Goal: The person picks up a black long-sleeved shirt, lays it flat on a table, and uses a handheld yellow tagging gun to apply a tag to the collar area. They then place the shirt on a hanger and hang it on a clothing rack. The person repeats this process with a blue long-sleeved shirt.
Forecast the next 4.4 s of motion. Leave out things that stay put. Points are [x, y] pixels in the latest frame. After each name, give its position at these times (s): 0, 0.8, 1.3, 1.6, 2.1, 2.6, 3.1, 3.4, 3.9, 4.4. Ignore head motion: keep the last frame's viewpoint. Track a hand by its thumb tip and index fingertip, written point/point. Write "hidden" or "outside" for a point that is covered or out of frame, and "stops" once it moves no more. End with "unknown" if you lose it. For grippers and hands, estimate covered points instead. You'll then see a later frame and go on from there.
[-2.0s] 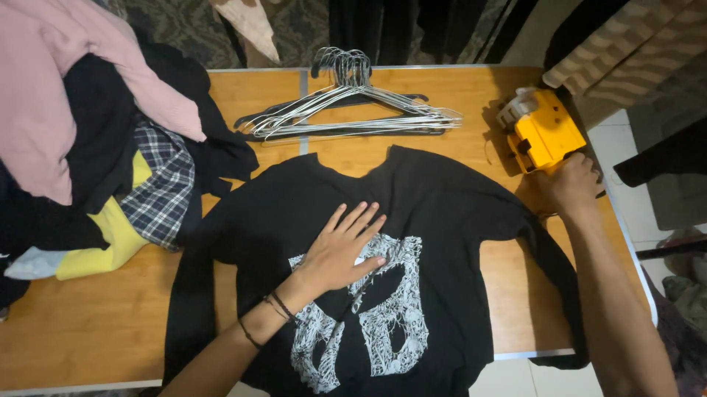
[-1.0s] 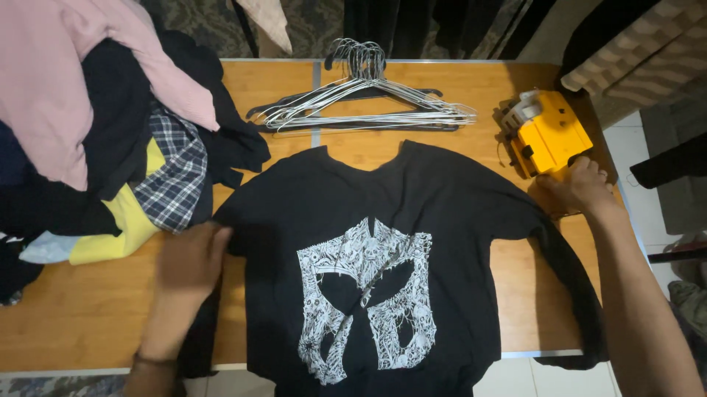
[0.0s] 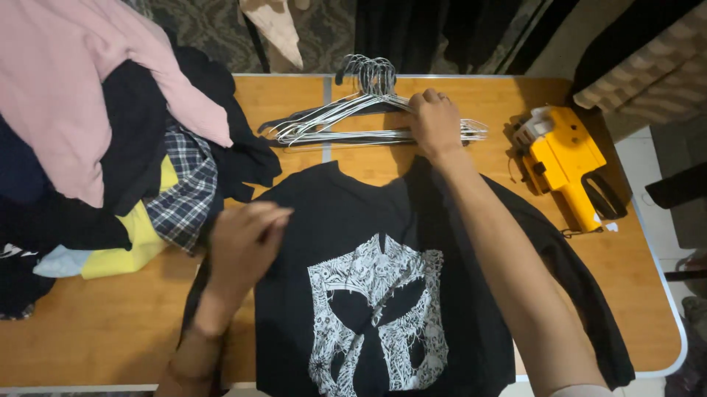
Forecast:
single silver wire hanger: [378, 108] [388, 104] [470, 89] [483, 105] [450, 109] [381, 146] [406, 163] [410, 176] [416, 174] [409, 185]
left hand: [281, 219]/[285, 211] [343, 192]/[346, 177] [350, 204]/[348, 199] [356, 222]/[355, 215] [361, 234]/[360, 232] [360, 222]/[345, 224] [339, 206]/[337, 181] [329, 204]/[334, 172] [315, 198]/[312, 188] [324, 194]/[325, 185]
right hand: [410, 116]/[414, 107] [416, 103]/[417, 101] [492, 89]/[491, 100] [510, 91]/[499, 120] [471, 74]/[433, 95] [405, 101]/[403, 133] [413, 124]/[421, 155] [421, 148]/[433, 177] [432, 153]/[447, 180] [406, 171]/[423, 193]

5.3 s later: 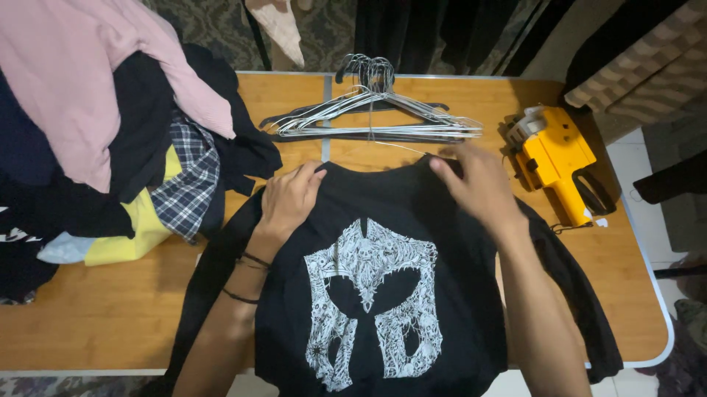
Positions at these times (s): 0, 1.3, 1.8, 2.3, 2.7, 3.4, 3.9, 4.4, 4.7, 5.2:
black long-sleeved shirt with white helmet print: [373, 278] [373, 277] [373, 279] [371, 282] [369, 275] [363, 210] [364, 214] [340, 228] [339, 209] hidden
single silver wire hanger: [372, 152] [379, 158] [380, 157] [374, 159] [373, 162] [363, 156] [352, 159] [367, 184] [366, 135] hidden
left hand: [322, 172]/[319, 167] [324, 172]/[311, 175] [325, 176]/[311, 177] [322, 178]/[310, 180] [320, 179]/[308, 179] [307, 170]/[295, 172] [297, 167]/[285, 168] [285, 165]/[274, 167] [240, 88]/[225, 89] unknown
right hand: [430, 164]/[440, 154] [439, 182]/[449, 187] [436, 184]/[446, 188] [435, 184]/[445, 188] [434, 186]/[442, 188] [424, 183]/[433, 184] [421, 185]/[430, 189] [461, 237]/[468, 235] [529, 222]/[539, 237] unknown

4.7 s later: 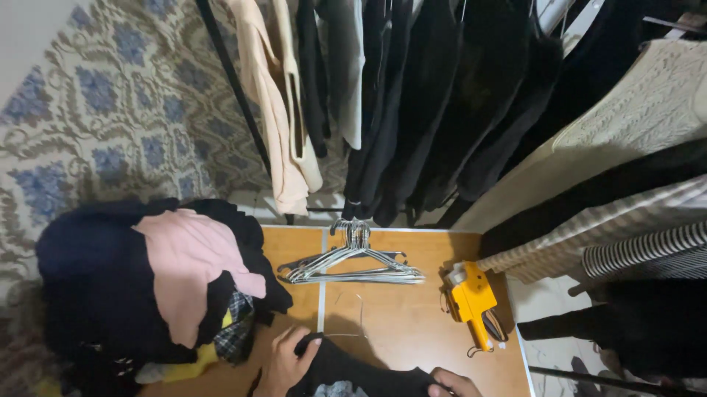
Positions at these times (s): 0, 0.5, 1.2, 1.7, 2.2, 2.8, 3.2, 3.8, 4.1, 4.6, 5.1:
black long-sleeved shirt with white helmet print: [348, 382] [395, 379] [450, 351] [403, 344] [383, 331] [389, 346] [382, 344] [380, 349] [379, 345] [381, 363] [371, 359]
single silver wire hanger: [361, 343] [409, 284] [470, 209] [468, 296] [449, 295] [438, 289] [449, 299] [461, 306] [475, 306] [510, 269] [462, 274]
left hand: [316, 338]/[309, 333] [330, 268]/[318, 257] [359, 213]/[342, 191] [359, 272]/[352, 257] [311, 264]/[308, 253] [337, 312]/[337, 292] [308, 301]/[310, 282] [299, 292]/[303, 283] [280, 294]/[294, 287] [321, 313]/[326, 306] [330, 309]/[329, 302]
right hand: [433, 387]/[440, 392] [512, 360]/[506, 366] [613, 343]/[597, 316] [475, 281]/[460, 273] [459, 275]/[448, 277] [443, 264]/[437, 270] [456, 283]/[449, 287] [469, 291]/[459, 301] [483, 294]/[472, 306] [539, 259]/[523, 265] [488, 265]/[477, 261]

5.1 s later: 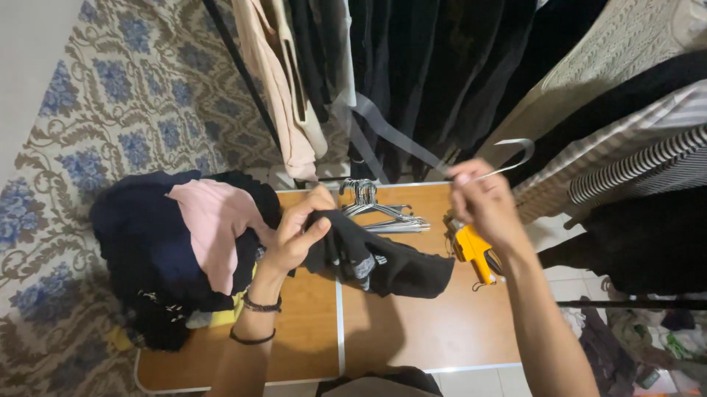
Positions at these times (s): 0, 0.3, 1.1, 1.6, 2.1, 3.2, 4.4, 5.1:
black long-sleeved shirt with white helmet print: [370, 259] [361, 255] [356, 262] [351, 265] [353, 264] [370, 263] [355, 242] [281, 265]
single silver wire hanger: [444, 185] [429, 219] [469, 207] [448, 216] [452, 179] [405, 219] [346, 176] [179, 182]
left hand: [329, 223]/[329, 221] [305, 217]/[306, 215] [323, 248]/[322, 241] [316, 229]/[316, 227] [329, 233]/[330, 229] [325, 239]/[326, 220] [270, 229]/[268, 219] [113, 306]/[114, 300]
right hand: [465, 173]/[456, 173] [437, 207]/[428, 214] [514, 196]/[492, 199] [465, 200]/[451, 212] [460, 163]/[448, 185] [402, 202]/[404, 210] [435, 171]/[440, 152] [388, 73]/[389, 46]

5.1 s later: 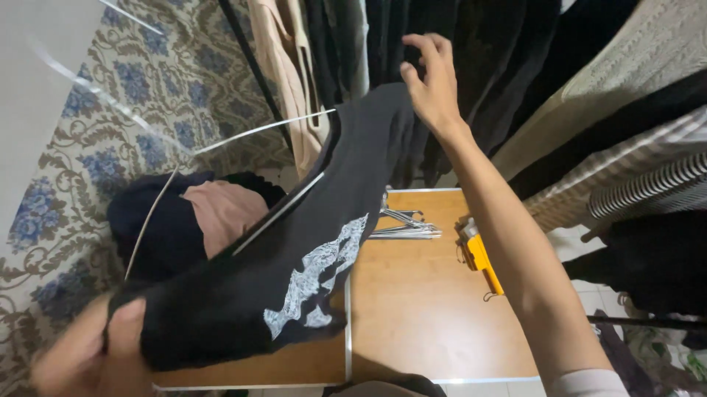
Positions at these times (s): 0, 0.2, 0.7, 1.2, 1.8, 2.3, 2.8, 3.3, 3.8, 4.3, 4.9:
black long-sleeved shirt with white helmet print: [298, 259] [278, 256] [235, 261] [260, 263] [329, 229] [343, 170] [354, 132] [379, 74] [407, 83] [375, 110] [375, 110]
single silver wire hanger: [201, 174] [180, 169] [97, 205] [193, 184] [340, 128] [306, 28] outside hidden hidden hidden hidden
left hand: [138, 294]/[139, 288] [121, 297]/[118, 302] [91, 333]/[96, 329] [140, 308]/[135, 306] [283, 226]/[278, 218] [287, 112]/[290, 125] outside outside outside [409, 28]/[387, 5] [374, 247]/[374, 221]
right hand: [410, 66]/[412, 38] [391, 30]/[406, 3] [418, 13]/[429, 15] [469, 3]/outside [441, 28]/[463, 1] [443, 40]/[462, 25] [442, 52]/[463, 16] [443, 55]/[462, 17] [427, 64]/[441, 27] [422, 88]/[433, 44] [423, 244]/[428, 216]

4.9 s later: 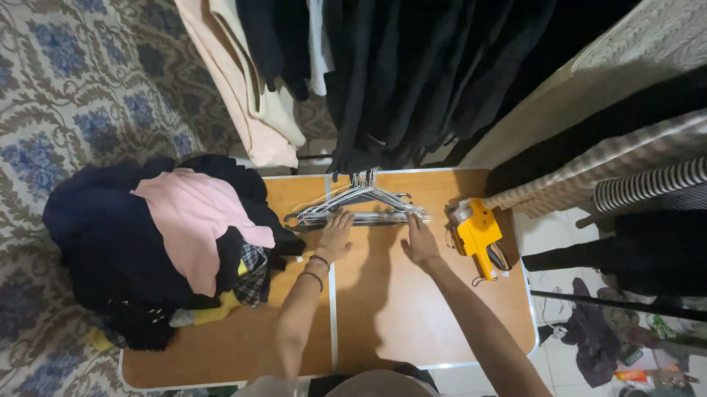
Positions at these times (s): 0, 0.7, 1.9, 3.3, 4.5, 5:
black long-sleeved shirt with white helmet print: [351, 77] [351, 77] [351, 77] [370, 103] [347, 133] [348, 168]
stack of wire and black plastic hangers: [362, 204] [366, 207] [360, 238] [371, 261] [371, 253] [368, 247]
left hand: [351, 241]/[352, 213] [357, 233]/[358, 214] [357, 242]/[355, 234] [378, 181]/[368, 158] [338, 173]/[327, 161] [343, 258]/[335, 239]
right hand: [403, 239]/[409, 209] [393, 259]/[395, 235] [372, 247]/[374, 233] [381, 269]/[387, 255] [378, 262]/[388, 250] [377, 249]/[389, 236]

